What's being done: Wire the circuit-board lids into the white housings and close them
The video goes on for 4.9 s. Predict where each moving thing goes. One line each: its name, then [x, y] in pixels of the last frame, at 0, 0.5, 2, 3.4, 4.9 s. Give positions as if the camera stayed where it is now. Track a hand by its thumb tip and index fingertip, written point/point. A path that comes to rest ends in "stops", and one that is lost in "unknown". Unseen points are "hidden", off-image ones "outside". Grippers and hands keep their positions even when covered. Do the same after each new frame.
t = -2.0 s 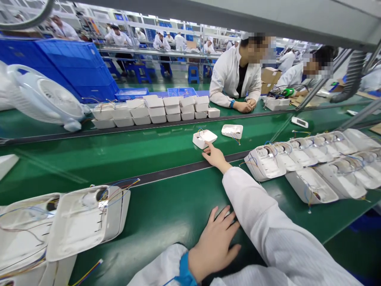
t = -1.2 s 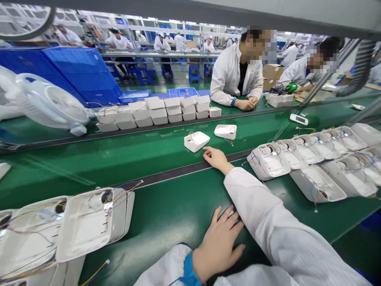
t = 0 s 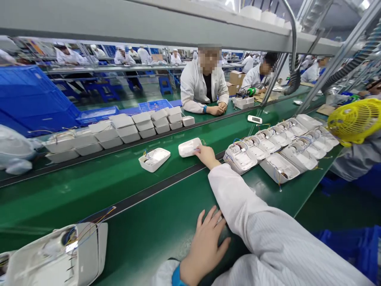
white housing with wires: [155, 159] [155, 159] [155, 159] [126, 178] [214, 199]
white housing with wires: [190, 148] [263, 164] [280, 165] [262, 167] [279, 165]
left hand: [225, 240]/[230, 218] [225, 236]/[229, 219] [224, 233]/[226, 220] [220, 221]/[218, 224] [232, 248]/[239, 248]
right hand: [194, 152]/[197, 150] [265, 177]/[270, 175] [283, 168]/[284, 160] [133, 180]/[137, 176] [274, 164]/[278, 159]

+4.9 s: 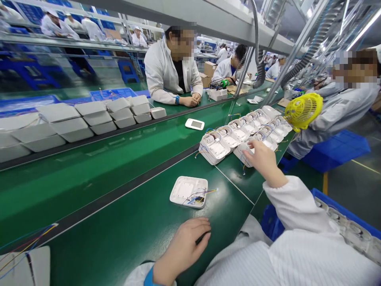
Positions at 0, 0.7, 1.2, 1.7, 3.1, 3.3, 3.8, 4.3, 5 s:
white housing with wires: [189, 191] [189, 191] [189, 191] [184, 197] [173, 218] stops
white lid with circuit board and display: [195, 124] [195, 124] [195, 124] [195, 124] [170, 139] [168, 160] [159, 205] [158, 206] [133, 218]
left hand: [208, 235]/[215, 232] [208, 236]/[215, 233] [208, 234]/[214, 232] [207, 235]/[213, 234] [189, 243]/[196, 246] [147, 214]/[148, 205] [131, 217]/[144, 196] [122, 219]/[134, 199] [143, 224]/[155, 207]
right hand: [244, 151]/[247, 146] [246, 150]/[248, 150] [247, 149]/[247, 149] [188, 221]/[186, 194] [176, 144]/[172, 140] [178, 162]/[173, 159] [200, 214]/[186, 209] [159, 194]/[172, 195] [156, 218]/[160, 216]

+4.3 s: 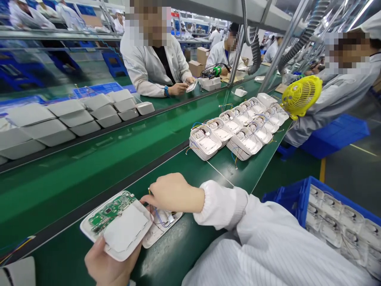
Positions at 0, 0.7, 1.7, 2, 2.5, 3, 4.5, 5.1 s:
white lid with circuit board and display: [117, 223] [10, 274] [12, 272] outside outside outside [38, 265] [54, 265]
left hand: [97, 230]/[114, 205] [121, 233]/[138, 212] [103, 234]/[130, 206] [105, 234]/[125, 208] [106, 234]/[128, 207] [88, 240]/[108, 213] [119, 224]/[128, 204] [119, 225]/[124, 205]
right hand: [140, 198]/[157, 197] [133, 226]/[139, 223] [140, 208]/[147, 205] [144, 193]/[152, 193] [140, 200]/[151, 194] [157, 207]/[161, 200] [197, 178]/[194, 178] [240, 131]/[234, 130]

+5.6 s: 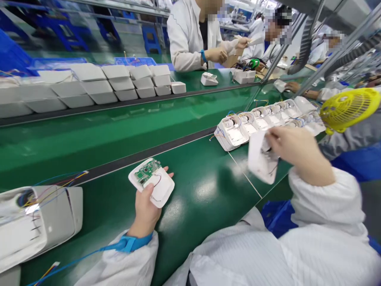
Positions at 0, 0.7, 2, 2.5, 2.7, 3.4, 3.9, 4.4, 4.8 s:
white housing with wires: [263, 156] [173, 193] stops
white lid with circuit board and display: [151, 181] [147, 185] [151, 188] [154, 187] [162, 189] stops
left hand: [152, 182]/[157, 168] [152, 189]/[157, 171] [153, 197]/[162, 174] [160, 193]/[163, 173] [168, 198]/[165, 182] [167, 197]/[169, 179] stops
right hand: [267, 135]/[272, 139] [214, 205]/[209, 181] [174, 174]/[173, 177] [172, 178]/[174, 180] [170, 182]/[174, 185] [170, 182]/[177, 186] [171, 181]/[178, 185] [171, 181]/[177, 184] [170, 180]/[173, 183]

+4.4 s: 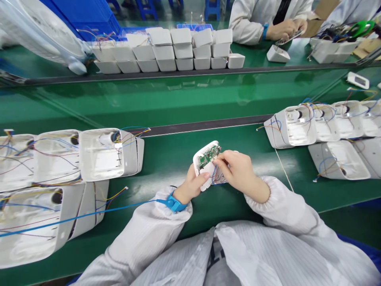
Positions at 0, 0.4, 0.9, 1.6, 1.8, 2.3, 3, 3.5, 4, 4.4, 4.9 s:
white lid with circuit board and display: [207, 164] [205, 164] [207, 166] [207, 167] [207, 167] [206, 167] [207, 166] [213, 153] [205, 155] [201, 157] [205, 158]
left hand: [210, 173]/[212, 156] [209, 172]/[213, 158] [209, 176]/[213, 155] [209, 173]/[216, 159] [209, 173]/[215, 159] [208, 174]/[215, 161] [204, 173]/[214, 162] [221, 179]/[208, 140] [212, 180]/[207, 147] [207, 182]/[204, 147] [211, 182]/[208, 147]
right hand: [215, 160]/[218, 165] [214, 159]/[215, 163] [215, 162]/[215, 151] [214, 159]/[220, 159] [214, 159]/[220, 161] [213, 161]/[216, 152] [212, 163]/[214, 142] [207, 172]/[209, 174] [222, 160]/[224, 163] [212, 159]/[216, 161] [212, 158]/[213, 160]

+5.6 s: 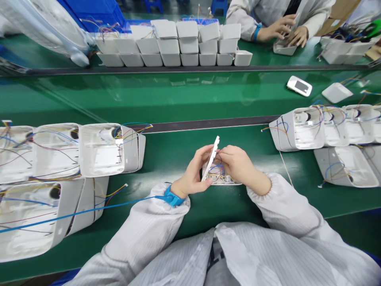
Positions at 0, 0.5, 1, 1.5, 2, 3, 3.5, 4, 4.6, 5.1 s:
white housing with wires: [222, 172] [222, 172] [222, 172] [222, 172] [222, 172] [230, 175] [218, 163] [221, 165] [215, 159] [210, 149]
white lid with circuit board and display: [210, 158] [212, 155] [210, 154] [211, 155] [213, 157] [228, 171] [221, 169] [223, 171] [218, 164] [211, 144]
left hand: [214, 183]/[214, 148] [214, 177]/[216, 148] [213, 175]/[214, 147] [216, 176]/[215, 147] [221, 180]/[214, 146] [229, 195]/[227, 152] [217, 165]/[215, 147] [219, 166]/[219, 160] [211, 158]/[214, 154] [193, 147]/[198, 139]
right hand: [218, 157]/[216, 162] [220, 161]/[217, 162] [218, 158]/[217, 160] [223, 170]/[220, 170] [222, 165]/[220, 166] [220, 148]/[216, 144] [224, 146]/[219, 142] [221, 152]/[222, 150] [223, 146]/[221, 142] [215, 155]/[214, 147]

